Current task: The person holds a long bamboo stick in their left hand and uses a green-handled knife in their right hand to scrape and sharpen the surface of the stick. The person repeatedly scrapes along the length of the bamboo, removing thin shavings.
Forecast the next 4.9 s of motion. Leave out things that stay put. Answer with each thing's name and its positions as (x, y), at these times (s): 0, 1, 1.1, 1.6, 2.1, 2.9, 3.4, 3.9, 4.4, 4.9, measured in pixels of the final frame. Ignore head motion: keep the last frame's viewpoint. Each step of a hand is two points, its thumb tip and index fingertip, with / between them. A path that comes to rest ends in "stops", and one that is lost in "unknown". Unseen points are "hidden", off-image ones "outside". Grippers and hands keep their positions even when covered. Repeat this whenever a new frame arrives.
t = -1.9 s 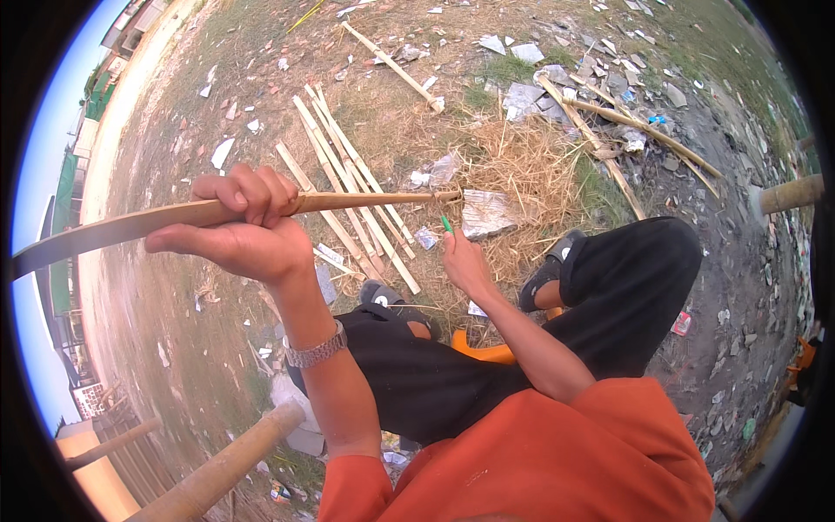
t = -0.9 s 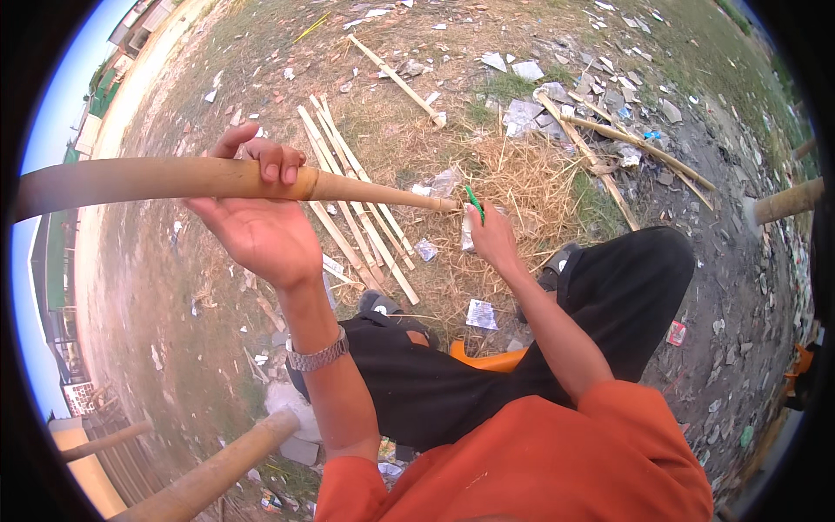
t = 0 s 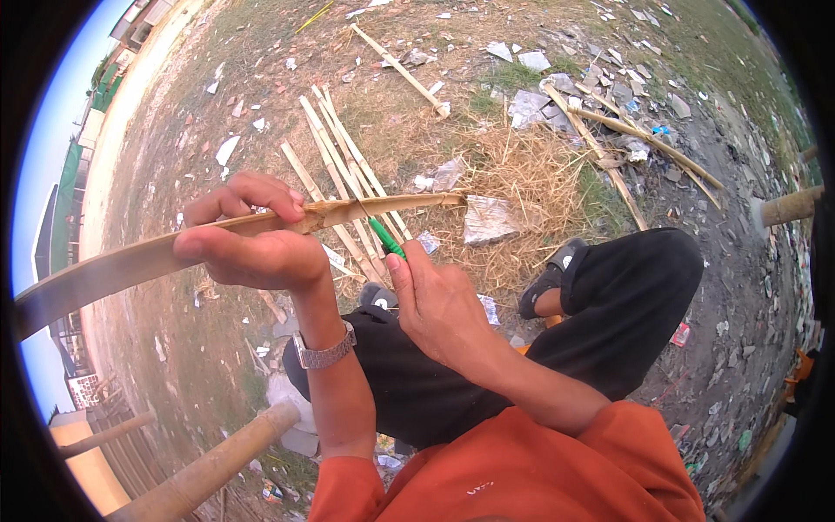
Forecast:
long split bamboo stick: (311, 217) (305, 234) (304, 234) (308, 236) (296, 235) (324, 250) (333, 242) (340, 236) stops
green-handled knife: (385, 236) (391, 250) (388, 250) (385, 241) (487, 261) (432, 247) (413, 239) (398, 238) (414, 236) (426, 234)
left hand: (171, 250)/(242, 204) (178, 279)/(253, 227) (177, 281)/(252, 228) (181, 277)/(256, 230) (179, 268)/(255, 220) (201, 339)/(290, 262) (218, 305)/(298, 257) (258, 207)/(293, 257) stops
right hand: (393, 265)/(409, 272) (393, 273)/(412, 277) (393, 274)/(412, 279) (386, 267)/(406, 272) (476, 254)/(487, 261) (438, 251)/(442, 276) (422, 244)/(425, 277) (410, 250)/(412, 282) (420, 243)/(428, 277) (434, 236)/(441, 275)

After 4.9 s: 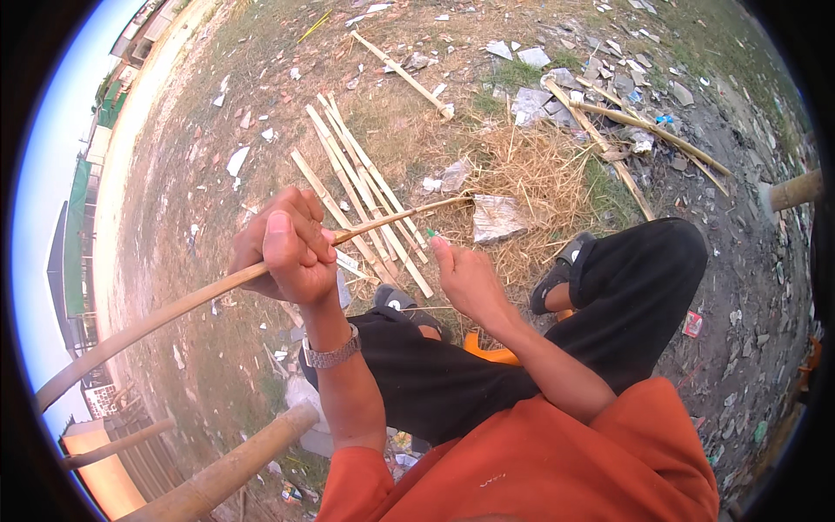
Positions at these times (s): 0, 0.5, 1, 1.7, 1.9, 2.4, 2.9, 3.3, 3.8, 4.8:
long split bamboo stick: (339, 238) (344, 234) (347, 235) (348, 234) (343, 233) (329, 229) (335, 231) (326, 215) (332, 208) (324, 208)
green-handled knife: (431, 235) (408, 239) (408, 246) (423, 232) (430, 225) (433, 224) (437, 215) (451, 204) (399, 220) (424, 217)
left hand: (274, 217)/(301, 259) (278, 213)/(300, 257) (288, 221)/(302, 261) (279, 213)/(297, 257) (274, 209)/(294, 253) (252, 202)/(278, 246) (262, 200)/(287, 248) (250, 179)/(278, 231) (232, 165)/(290, 205) (233, 166)/(292, 202)
right hand: (438, 237)/(448, 274) (421, 247)/(427, 280) (417, 254)/(428, 286) (439, 235)/(443, 265) (440, 233)/(446, 264) (438, 232)/(446, 254) (451, 230)/(458, 247) (462, 215)/(462, 244) (412, 231)/(417, 255) (429, 226)/(431, 253)

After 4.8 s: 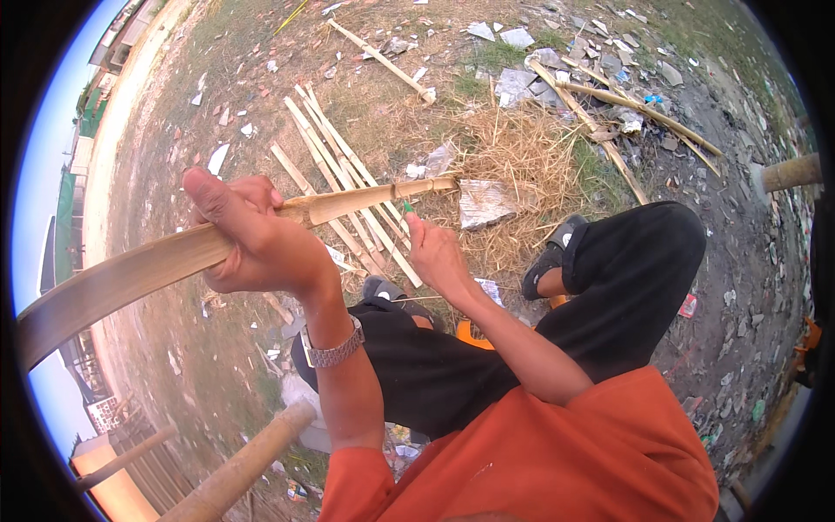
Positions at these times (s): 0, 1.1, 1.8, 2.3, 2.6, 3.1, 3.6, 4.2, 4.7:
long split bamboo stick: (294, 213) (278, 211) (286, 224) (282, 233) (269, 228) (277, 232) (281, 228) (288, 234) (280, 228)
green-handled knife: (407, 207) (400, 204) (390, 202) (411, 203) (479, 236) (419, 204) (403, 192) (437, 208) (432, 210)
left hand: (192, 177)/(259, 209) (181, 177)/(238, 208) (186, 197)/(247, 223) (185, 197)/(242, 217) (182, 196)/(243, 216) (186, 197)/(238, 232) (192, 191)/(238, 232) (203, 191)/(247, 236) (196, 183)/(247, 212)
right hand: (413, 217)/(417, 245) (410, 213)/(416, 236) (411, 210)/(416, 233) (414, 204)/(424, 217) (478, 231)/(482, 250) (422, 207)/(432, 238) (409, 200)/(417, 225) (440, 213)/(449, 227) (435, 196)/(426, 227)

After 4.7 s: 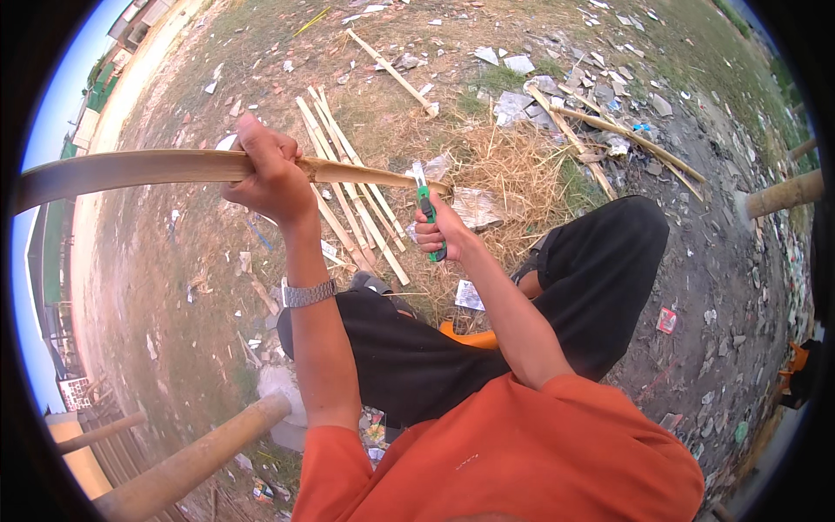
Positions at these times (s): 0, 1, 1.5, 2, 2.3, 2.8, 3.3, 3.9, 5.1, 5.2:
long split bamboo stick: (308, 170) (311, 160) (322, 143) (329, 147) (303, 172) (312, 176) (315, 178) (320, 171) (338, 178) (334, 177)
green-handled knife: (427, 206) (443, 209) (441, 195) (435, 187) (532, 192) (434, 189) (407, 198) (385, 202) (381, 214) (412, 204)
left hand: (245, 118)/(283, 151) (250, 107)/(286, 144) (272, 87)/(287, 132) (276, 93)/(297, 132) (240, 123)/(259, 175) (251, 144)/(264, 194) (260, 154)/(264, 200) (260, 137)/(273, 185) (284, 160)/(289, 201) (286, 158)/(289, 202)
right hand: (431, 193)/(420, 221) (445, 199)/(438, 223) (440, 196)/(452, 211) (436, 194)/(444, 201) (514, 190)/(524, 204) (442, 194)/(443, 214) (418, 208)/(420, 224) (390, 214)/(397, 229) (402, 217)/(411, 237) (408, 211)/(418, 233)

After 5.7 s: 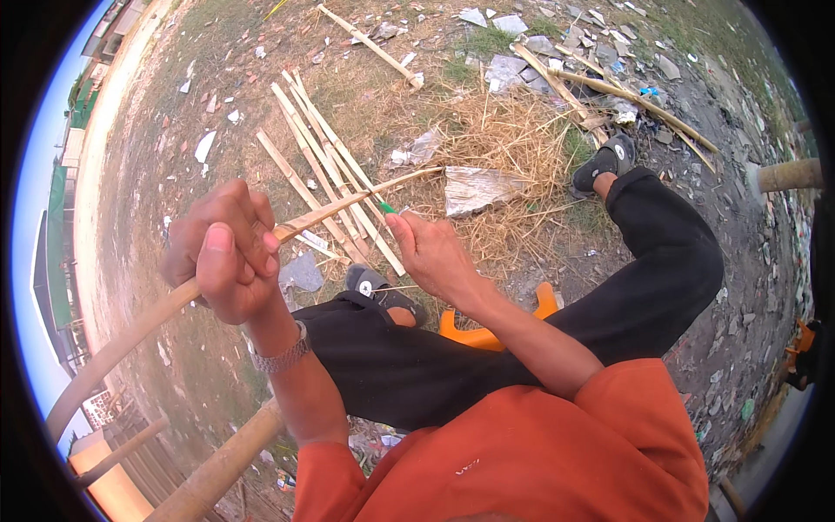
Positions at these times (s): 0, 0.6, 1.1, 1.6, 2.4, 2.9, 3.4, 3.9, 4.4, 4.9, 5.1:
long split bamboo stick: (283, 232) (271, 238) (259, 221) (253, 221) (259, 227) (273, 242) (266, 259) (272, 243) (263, 224) (265, 233) (261, 246)
green-handled knife: (386, 209) (428, 208) (455, 217) (438, 177) (496, 193) (385, 201) (398, 204) (401, 192) (354, 218) (356, 201) (393, 206)
left hand: (213, 230)/(234, 271) (199, 227)/(222, 269) (187, 200)/(213, 252) (174, 210)/(203, 252) (194, 209)/(214, 256) (180, 198)/(246, 228) (171, 204)/(236, 231) (174, 184)/(235, 217) (163, 173)/(221, 199) (170, 178)/(228, 206) (169, 195)/(230, 226)
right hand: (406, 216)/(416, 235) (433, 216)/(442, 225) (449, 215)/(468, 229) (442, 185)/(454, 213) (482, 198)/(498, 208) (389, 221)/(398, 228) (394, 212)/(406, 217) (401, 206)/(406, 209) (350, 232)/(366, 235) (361, 217)/(376, 219) (381, 214)/(393, 218)

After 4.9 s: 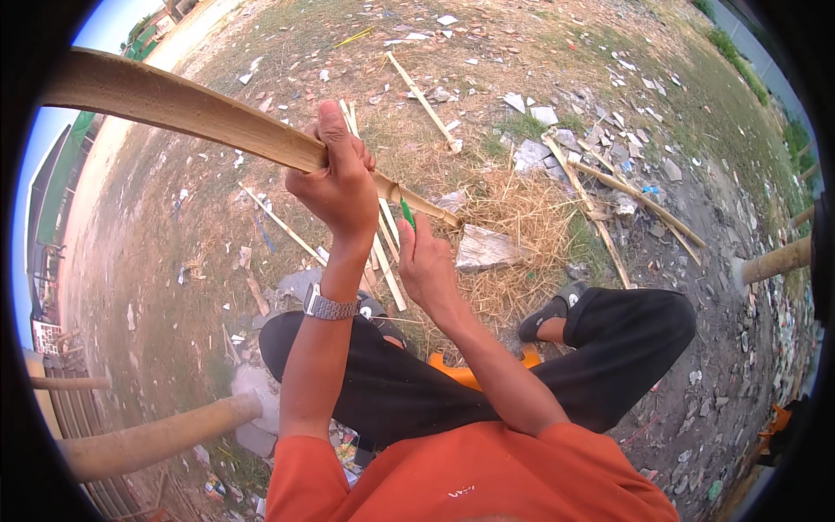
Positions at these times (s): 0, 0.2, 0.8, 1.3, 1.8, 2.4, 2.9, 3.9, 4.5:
long split bamboo stick: (374, 181) (371, 187) (399, 207) (382, 194) (401, 202) (383, 192) (381, 187) (369, 193) (370, 191)
green-handled knife: (407, 213) (431, 229) (440, 229) (446, 230) (448, 236) (453, 241) (426, 219) (406, 225) (431, 232)
left hand: (325, 106)/(352, 152) (324, 115)/(348, 165) (342, 185)/(366, 201) (294, 134)/(330, 172) (348, 151)/(346, 194) (325, 139)/(325, 183) (334, 142)/(326, 179) (322, 145)/(320, 181) (323, 141)/(324, 176)
right hand: (409, 225)/(416, 234) (422, 231)/(427, 240) (444, 242)/(445, 250) (443, 238)/(447, 247) (449, 245)/(447, 252) (451, 242)/(449, 251) (435, 233)/(423, 252) (416, 236)/(409, 255) (433, 237)/(426, 259)

